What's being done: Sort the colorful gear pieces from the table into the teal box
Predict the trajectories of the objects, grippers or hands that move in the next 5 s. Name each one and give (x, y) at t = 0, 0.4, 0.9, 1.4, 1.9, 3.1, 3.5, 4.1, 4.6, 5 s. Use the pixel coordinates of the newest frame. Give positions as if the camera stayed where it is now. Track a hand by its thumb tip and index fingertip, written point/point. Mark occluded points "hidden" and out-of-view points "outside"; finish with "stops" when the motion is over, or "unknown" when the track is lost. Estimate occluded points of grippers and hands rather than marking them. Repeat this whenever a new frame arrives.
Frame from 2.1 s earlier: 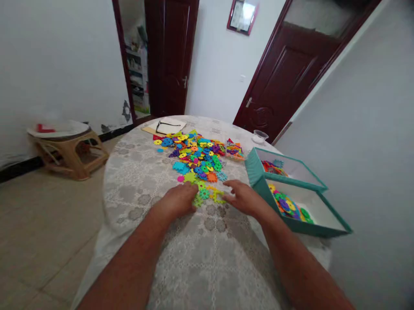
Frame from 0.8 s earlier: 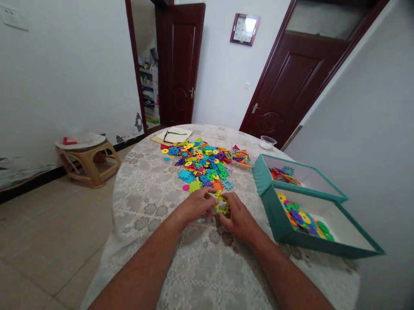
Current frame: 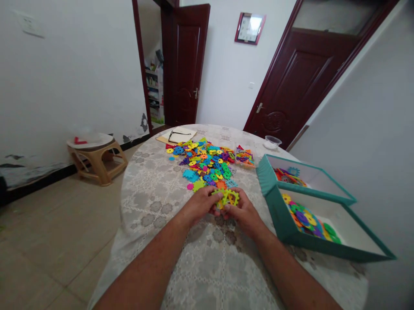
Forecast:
yellow-green square frame pieces: (228, 199) (228, 200) (285, 168) hidden hidden hidden hidden hidden hidden hidden
green round gear: (212, 202) (212, 202) (212, 202) (212, 202) (212, 202) (212, 202) (212, 202) (211, 206) (219, 203) (225, 201)
left hand: (225, 195)/(223, 198) (228, 193)/(224, 199) (226, 203)/(222, 205) (226, 202)/(223, 206) (175, 156)/(170, 153) (184, 146)/(181, 147) (190, 154)/(188, 154) (208, 173)/(204, 169) (220, 191)/(219, 184) (220, 196)/(216, 187)
right hand: (224, 206)/(230, 193) (228, 203)/(228, 192) (283, 172)/(285, 162) (248, 186)/(244, 182) (219, 211)/(215, 210) unknown

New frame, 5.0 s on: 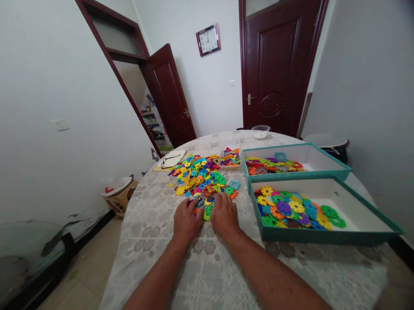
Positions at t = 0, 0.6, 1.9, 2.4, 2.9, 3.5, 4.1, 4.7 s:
small dark purple pieces: hidden hidden hidden (208, 211) (209, 207) (202, 208) (194, 216) (212, 166)
green round gear: (208, 212) (207, 215) hidden hidden (184, 224) stops
left hand: (201, 208)/(199, 200) (193, 204)/(191, 195) unknown
right hand: (216, 205)/(214, 196) (213, 210)/(206, 206) (198, 226)/(194, 216) (204, 212)/(204, 212) (205, 209)/(206, 206) (203, 210)/(203, 208) (193, 219)/(195, 210) (212, 162)/(216, 158)

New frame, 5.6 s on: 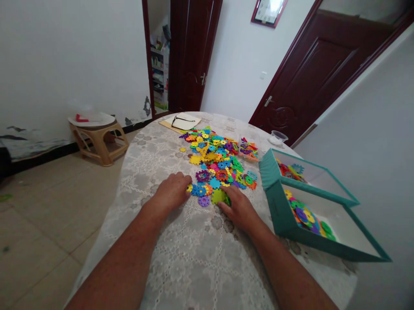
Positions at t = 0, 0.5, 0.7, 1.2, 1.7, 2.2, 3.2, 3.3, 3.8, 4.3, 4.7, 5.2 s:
lime green toothed square: (219, 197) (239, 189) (242, 190) (217, 199) (216, 201) (222, 198) (210, 184) (209, 185) (216, 194) (214, 195) (199, 181) (202, 180)
left hand: (186, 193)/(191, 187) (199, 192)/(202, 184) (202, 193)/(205, 187) (214, 198)/(213, 202) (210, 201)/(211, 205) (217, 198)/(217, 200) (213, 189)/(211, 186) (212, 189)/(210, 187) (213, 199)/(214, 199) (212, 199)/(217, 190) (198, 186)/(197, 186) (201, 186)/(208, 175)
right hand: (220, 203)/(219, 190) (243, 188)/(243, 190) (245, 188)/(245, 189) (225, 199)/(221, 197) (230, 196)/(229, 199) (237, 187)/(234, 192) (230, 194)/(230, 190) (230, 195)/(230, 194) (241, 185)/(239, 192) (226, 193)/(223, 195) (227, 186)/(222, 180) (215, 186)/(213, 188)

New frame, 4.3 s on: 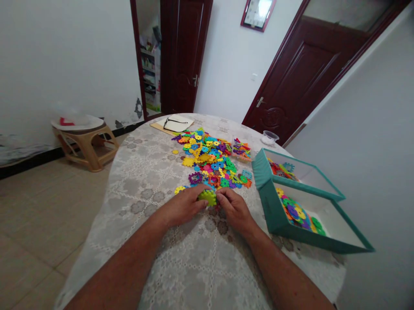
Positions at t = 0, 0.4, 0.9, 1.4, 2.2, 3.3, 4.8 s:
lime green toothed square: (207, 197) (191, 184) (195, 182) (192, 181) (210, 188) hidden hidden
purple square frame piece: (195, 178) (195, 178) (195, 178) (195, 178) (195, 178) (195, 178) (180, 170)
left hand: (205, 201)/(210, 192) (190, 189)/(189, 189) (193, 189)/(201, 177) (190, 190)/(200, 180) (204, 196)/(207, 180) (183, 193)/(184, 190) (188, 171)/(184, 178)
right hand: (219, 195)/(216, 197) (220, 187)/(215, 181) (208, 188)/(206, 190) (208, 183)/(206, 187) (214, 191)/(216, 191) (211, 195)/(205, 188) (211, 195)/(205, 185)

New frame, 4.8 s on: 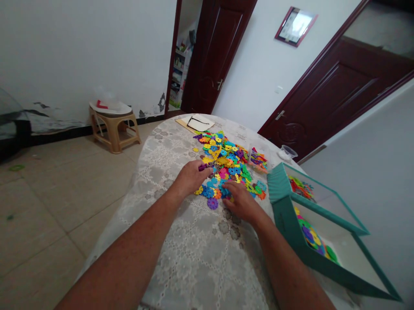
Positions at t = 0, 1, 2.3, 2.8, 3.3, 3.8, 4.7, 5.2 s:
purple square frame piece: (204, 167) (211, 176) (209, 174) (209, 175) (212, 181) hidden hidden hidden
light blue toothed square: (224, 191) (226, 189) (215, 184) (216, 184) (218, 189) (223, 192) hidden hidden
light blue toothed square: hidden hidden (231, 181) (242, 181) (224, 185) (227, 187) hidden hidden
left hand: (212, 169)/(207, 175) (220, 180)/(216, 182) (219, 182)/(213, 179) (218, 182)/(214, 179) (223, 183)/(218, 176) (233, 191)/(225, 175) (195, 195)/(197, 184) (204, 197)/(207, 190)
right hand: (227, 198)/(222, 187) (230, 187)/(231, 187) (235, 187)/(231, 188) (246, 184)/(243, 186) (230, 190)/(228, 187) (229, 189)/(229, 180) (318, 187)/(321, 178) (227, 210)/(227, 191)

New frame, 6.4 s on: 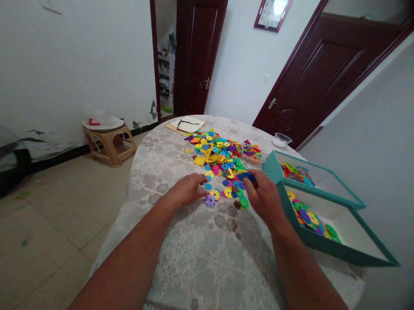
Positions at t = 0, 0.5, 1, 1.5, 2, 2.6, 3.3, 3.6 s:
blue round gear: (248, 178) (316, 202) hidden hidden hidden hidden hidden hidden
purple round gear: (210, 201) (210, 201) (210, 201) (213, 198) (283, 192) hidden hidden hidden
left hand: (206, 192)/(208, 185) (212, 204)/(211, 195) (210, 200)/(209, 195) (209, 198)/(208, 195) (208, 199)/(210, 196) (202, 191)/(201, 192) (196, 187)/(197, 188) (196, 186)/(198, 187)
right hand: (245, 180)/(244, 174) (318, 204)/(317, 198) (229, 202)/(226, 190) (217, 199)/(214, 195) (285, 193)/(283, 186) (302, 198)/(297, 190) (210, 187)/(207, 172) (209, 185)/(206, 174)

